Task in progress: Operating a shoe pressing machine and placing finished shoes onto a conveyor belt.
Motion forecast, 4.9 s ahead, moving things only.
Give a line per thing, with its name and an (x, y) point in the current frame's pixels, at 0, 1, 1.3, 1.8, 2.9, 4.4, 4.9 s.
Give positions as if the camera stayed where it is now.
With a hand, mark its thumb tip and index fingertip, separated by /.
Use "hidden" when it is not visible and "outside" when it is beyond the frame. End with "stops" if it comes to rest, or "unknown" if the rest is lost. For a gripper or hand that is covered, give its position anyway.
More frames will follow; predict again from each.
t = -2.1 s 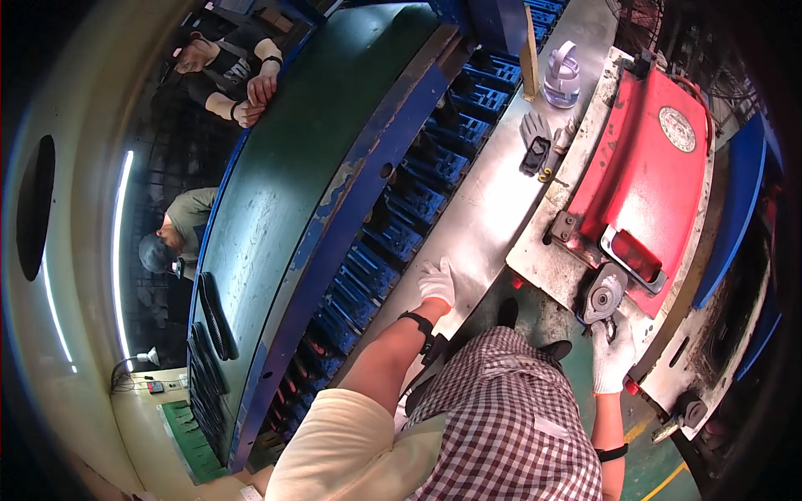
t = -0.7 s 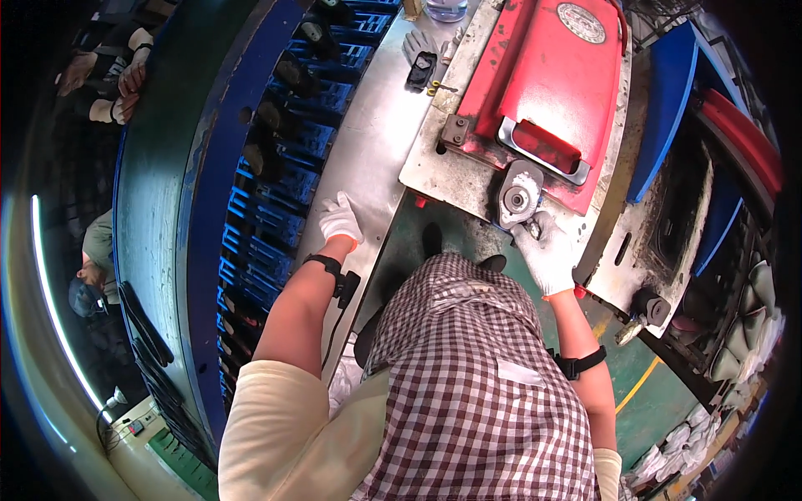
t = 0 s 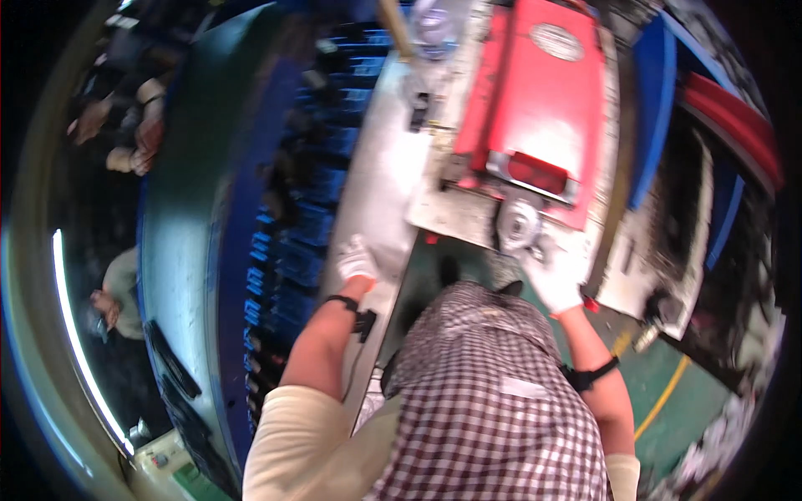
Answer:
red press lid: (733, 119) (733, 119) (733, 119) (733, 119) (733, 119) (717, 144) (669, 151)
metal latch with taped lever: (664, 308) (664, 308) (664, 308) (664, 308) (664, 308) (664, 308) (641, 296)
black leather shoe: hidden hidden (229, 293) (253, 295) (679, 178) hidden hidden
left hand: (368, 268)/(353, 237) (317, 257)/(296, 266) (265, 280)/(256, 281) (241, 293)/(248, 288) (676, 105)/(634, 8) (742, 238)/(774, 209) (633, 257)/(656, 263)
right hand: (519, 255)/(530, 245) (524, 255)/(536, 247) (534, 262)/(546, 258) (534, 268)/(541, 264) (662, 191)/(685, 170) (660, 298)/(663, 292) (613, 330)/(597, 311)

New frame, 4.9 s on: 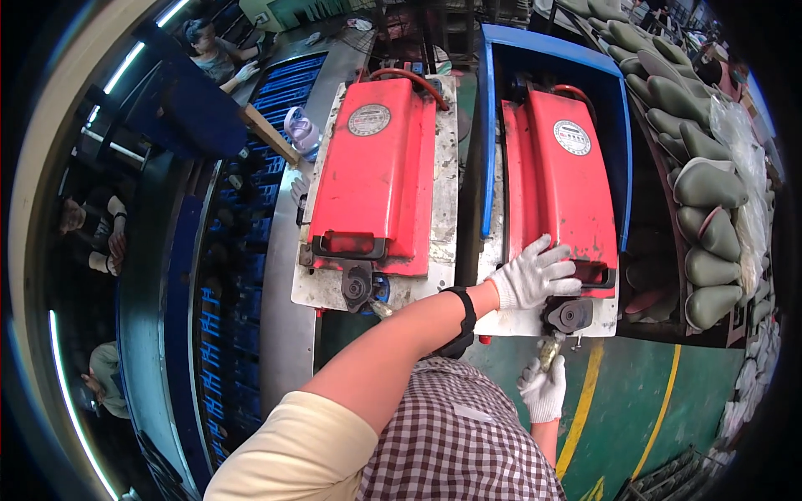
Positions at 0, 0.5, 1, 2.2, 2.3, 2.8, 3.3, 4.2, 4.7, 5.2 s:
red press lid: (367, 169) (367, 169) (367, 169) (367, 169) (367, 169) (367, 169) (367, 169) (364, 169) (365, 111) hidden
red press lid: (564, 182) (571, 197) stops
metal latch with taped lever: (357, 288) (357, 288) (357, 288) (357, 288) (357, 288) (357, 288) (357, 288) (378, 295) (412, 299) (412, 299)
black leather shoe: hidden hidden hidden hidden hidden hidden hidden hidden (390, 182) (308, 277)
left hand: (554, 288)/(576, 283) (533, 296)/(557, 284) (381, 268)/(370, 256) (392, 267)/(379, 260) (392, 267)/(379, 261) (395, 264)/(381, 260) (403, 273)/(378, 259) (400, 261)/(385, 249) (335, 128)/(321, 78) (296, 289)/(318, 278)
right hand: (566, 356)/(544, 347) (606, 334)/(609, 327) (594, 293)/(594, 301) (598, 293)/(600, 302) (599, 293)/(600, 302) (600, 293)/(601, 300) (621, 298)/(619, 298) (345, 337)/(361, 351) (366, 211)/(383, 176) (351, 312)/(350, 274)

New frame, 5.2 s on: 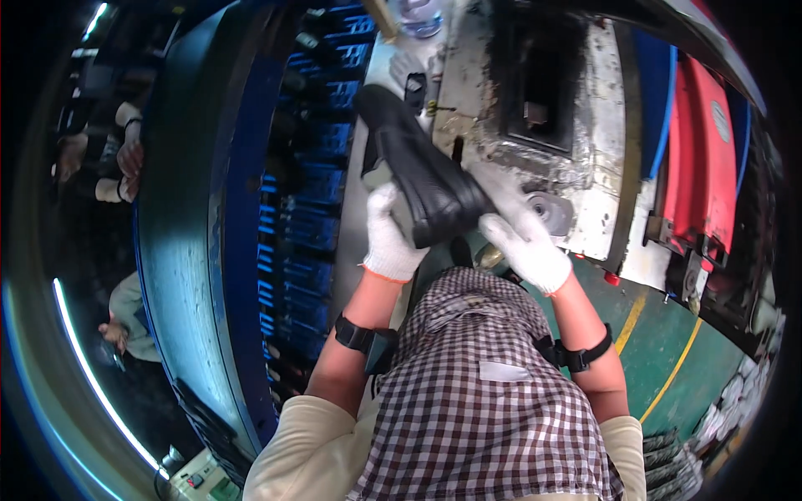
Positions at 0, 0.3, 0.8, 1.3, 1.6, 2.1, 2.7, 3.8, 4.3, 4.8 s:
red press lid: hidden hidden hidden hidden hidden hidden hidden hidden (601, 33) (577, 69)
black leather shoe: (420, 169) (323, 233) (276, 207) (277, 216) (277, 216) (277, 216) (277, 216) hidden hidden hidden
black leather shoe: hidden hidden hidden hidden hidden (264, 289) (266, 287) (553, 58) (542, 96) hidden
left hand: (384, 182)/(410, 168) (309, 224)/(309, 221) (286, 215)/(260, 225) (362, 262)/(330, 259) (359, 262)/(325, 258) (324, 275)/(301, 285) (265, 279)/(271, 274) unknown
right hand: (476, 223)/(473, 169) (546, 194)/(548, 175) (558, 194)/(557, 184) (551, 191)/(553, 185) (545, 190)/(546, 185) (546, 190)/(545, 183) (545, 194)/(545, 193) (521, 86)/(546, 56) (539, 80)/(554, 61) (553, 245)/(549, 247)

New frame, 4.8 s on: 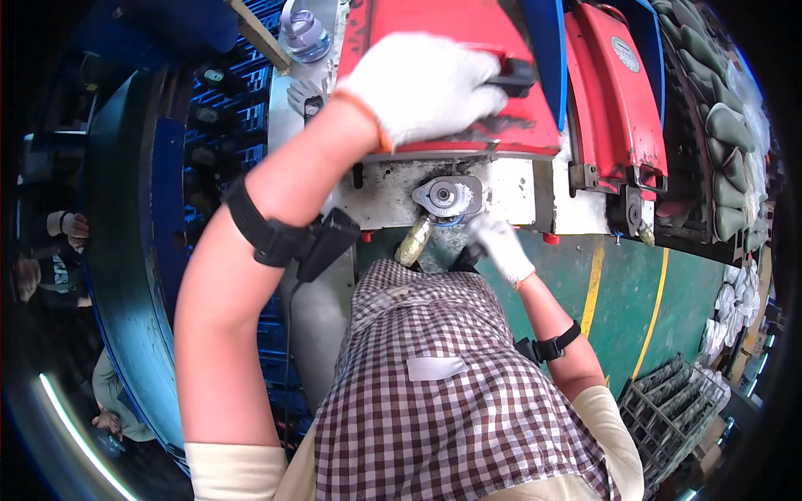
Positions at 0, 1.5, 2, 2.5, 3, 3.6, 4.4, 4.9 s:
red press lid: (445, 50) (421, 96) stops
red press lid: (620, 98) (620, 98) (713, 115) (717, 90) (717, 90) (717, 90) hidden hidden
black leather shoe: hidden hidden hidden (585, 178) (505, 238) (303, 231) (220, 279) (217, 269)
left hand: (498, 100)/(474, 87) (603, 205)/(626, 186) (721, 129)/(723, 115) (572, 88)/(541, 53) (484, 227)/(461, 176) (282, 256)/(302, 228) (212, 271)/(210, 272) (224, 266)/(215, 279)
right hand: (471, 225)/(469, 228) (607, 256)/(613, 254) (601, 126)/(617, 103) (636, 217)/(603, 189) (562, 243)/(515, 225) (352, 247)/(337, 217) (462, 222)/(440, 199) (458, 219)/(438, 198)

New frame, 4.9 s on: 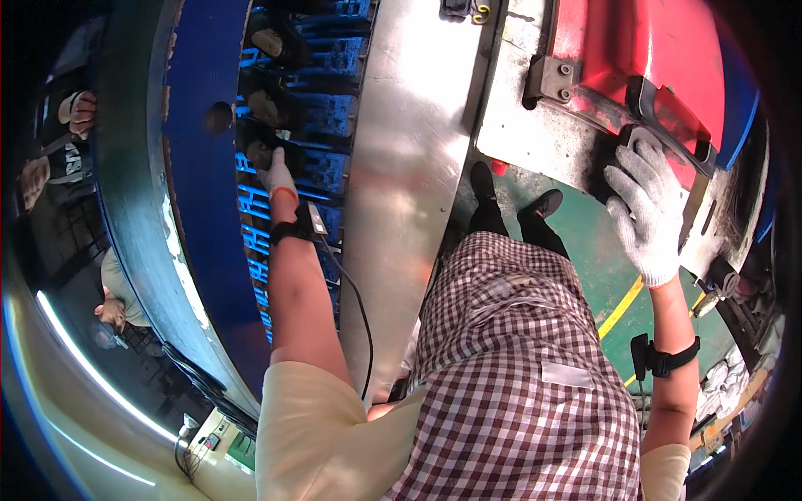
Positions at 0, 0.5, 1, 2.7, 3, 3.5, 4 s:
black leather shoe: (266, 148) (265, 150) (271, 148) (262, 134) stops
left hand: (276, 146)/(261, 159) (280, 155)/(262, 167) (261, 171)/(281, 170) (280, 134)/(273, 149) (288, 133)/(254, 157) (293, 135)/(232, 146) (288, 130)/(232, 141)
right hand: (621, 205)/(616, 173) (640, 202)/(641, 171) (640, 199)/(645, 168) (643, 199)/(647, 171) (645, 202)/(649, 173) stops

